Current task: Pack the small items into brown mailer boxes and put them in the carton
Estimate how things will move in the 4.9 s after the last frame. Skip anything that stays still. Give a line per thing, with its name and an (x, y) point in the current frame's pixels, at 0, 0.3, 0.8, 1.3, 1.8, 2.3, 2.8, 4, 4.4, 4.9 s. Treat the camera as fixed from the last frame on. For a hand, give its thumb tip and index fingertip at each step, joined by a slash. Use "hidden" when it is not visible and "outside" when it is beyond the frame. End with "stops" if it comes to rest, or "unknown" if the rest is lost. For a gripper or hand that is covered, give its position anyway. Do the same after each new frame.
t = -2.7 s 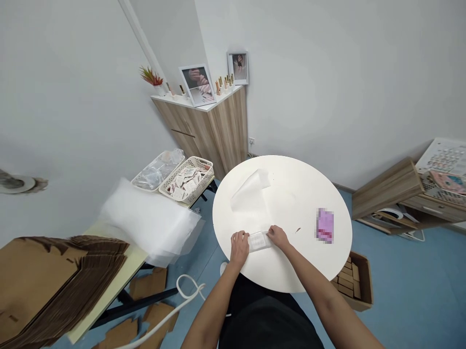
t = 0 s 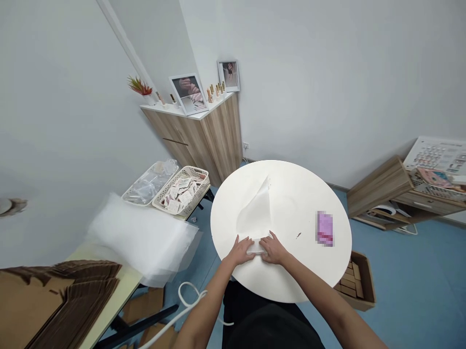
white foam wrapping sheet: (255, 221) (258, 217) (254, 220) (256, 233) (254, 235) (254, 234) (253, 234) (247, 231) (248, 230) (250, 228)
left hand: (254, 255)/(255, 243) (252, 243)/(254, 240) (253, 240)/(255, 229) (257, 250)/(256, 235) (251, 241)/(254, 236) (251, 250)/(256, 236) (252, 253)/(257, 237) (241, 245)/(243, 249) (242, 243)/(240, 241) (254, 247)/(258, 237)
right hand: (263, 255)/(259, 248) (262, 244)/(260, 242) (260, 231)/(257, 227) (263, 252)/(258, 237) (262, 238)/(257, 235) (262, 233)/(265, 220) (265, 231)/(264, 229) (259, 254)/(253, 242) (257, 256)/(253, 244) (260, 250)/(251, 244)

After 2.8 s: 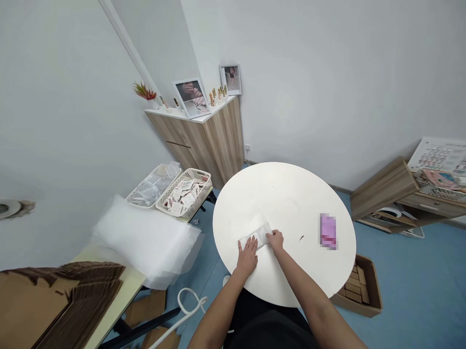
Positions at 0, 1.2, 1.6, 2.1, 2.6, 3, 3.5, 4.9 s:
white foam wrapping sheet: (256, 237) (249, 234) (250, 232) (252, 230) (252, 228) (253, 223) (255, 220) (256, 209)
left hand: (255, 256)/(259, 240) (243, 248)/(245, 252) (245, 245)/(243, 243) (256, 250)/(260, 240) (257, 250)/(262, 239) (254, 248)/(260, 239) (252, 227)/(252, 226) (249, 226)/(255, 215)
right hand: (267, 234)/(266, 232) (262, 257)/(256, 245) (260, 259)/(255, 246) (263, 253)/(253, 246) (260, 234)/(254, 231) (263, 234)/(256, 229) (264, 230)/(260, 224) (258, 215)/(258, 215)

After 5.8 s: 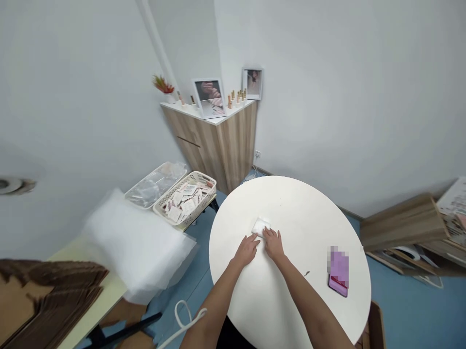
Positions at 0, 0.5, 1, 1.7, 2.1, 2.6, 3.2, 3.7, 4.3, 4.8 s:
brown cardboard mailer box: (15, 306) (15, 306) (15, 306) (19, 314) (20, 312) (6, 317) (1, 291) (221, 222) (281, 253) (278, 261)
left hand: (253, 248)/(261, 241) (169, 286)/(176, 274) outside outside outside outside outside (179, 271)/(195, 254) (265, 278)/(274, 277) (262, 289)/(268, 287)
right hand: (270, 242)/(262, 231) (235, 248)/(230, 240) (73, 335)/(49, 335) outside outside outside outside (221, 254)/(209, 242) (288, 287)/(280, 275) (280, 298)/(279, 298)

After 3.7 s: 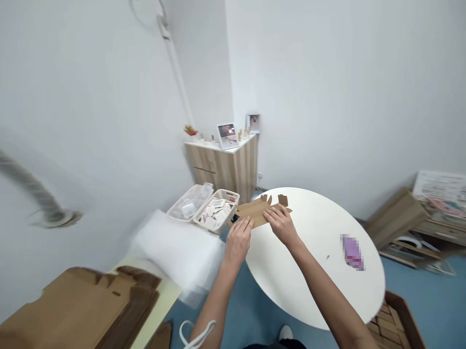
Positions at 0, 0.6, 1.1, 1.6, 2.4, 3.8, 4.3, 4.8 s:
brown cardboard mailer box: (258, 211) (304, 243) (303, 253) stops
left hand: (248, 231)/(255, 221) (297, 258)/(304, 257) (297, 269)/(301, 268) (306, 269)/(312, 267) (307, 268)/(311, 269) (306, 269)/(310, 249) (308, 269)/(309, 250) (309, 271)/(309, 250)
right hand: (271, 219)/(261, 214) (317, 265)/(308, 257) (313, 275)/(312, 278) unknown

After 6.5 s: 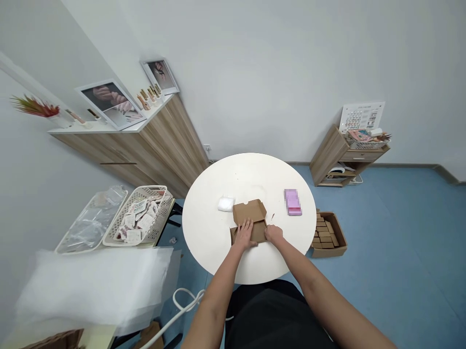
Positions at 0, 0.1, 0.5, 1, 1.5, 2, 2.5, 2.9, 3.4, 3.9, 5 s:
right hand: (265, 229)/(266, 231) (264, 228)/(266, 227) (259, 245)/(255, 220) (261, 246)/(255, 219) (261, 246)/(255, 219) (260, 246)/(254, 219) (260, 245)/(254, 219) (259, 245)/(254, 219) (260, 245)/(254, 220) (260, 245)/(254, 220) (259, 237)/(255, 212)

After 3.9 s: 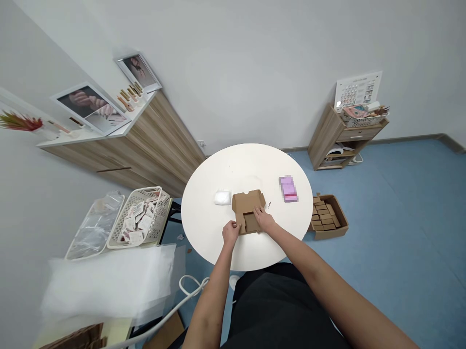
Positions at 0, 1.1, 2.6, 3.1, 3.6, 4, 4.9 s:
white foam wrapping sheet: (222, 198) (222, 198) (247, 212) (248, 212) (246, 211) (246, 211) hidden
brown cardboard mailer box: (249, 212) (248, 206) (248, 202) (248, 201) (247, 203) (246, 201) (248, 216)
left hand: (239, 224)/(237, 225) (221, 207)/(218, 205) (242, 207)/(241, 208) (244, 211)/(242, 211) (233, 191)/(233, 193) (235, 188)/(234, 187) (235, 231)/(237, 215)
right hand: (259, 234)/(251, 211) (257, 227)/(251, 203) (254, 226)/(250, 200) (251, 226)/(250, 202) (261, 186)/(260, 192) (256, 184)/(257, 186) (269, 227)/(261, 213)

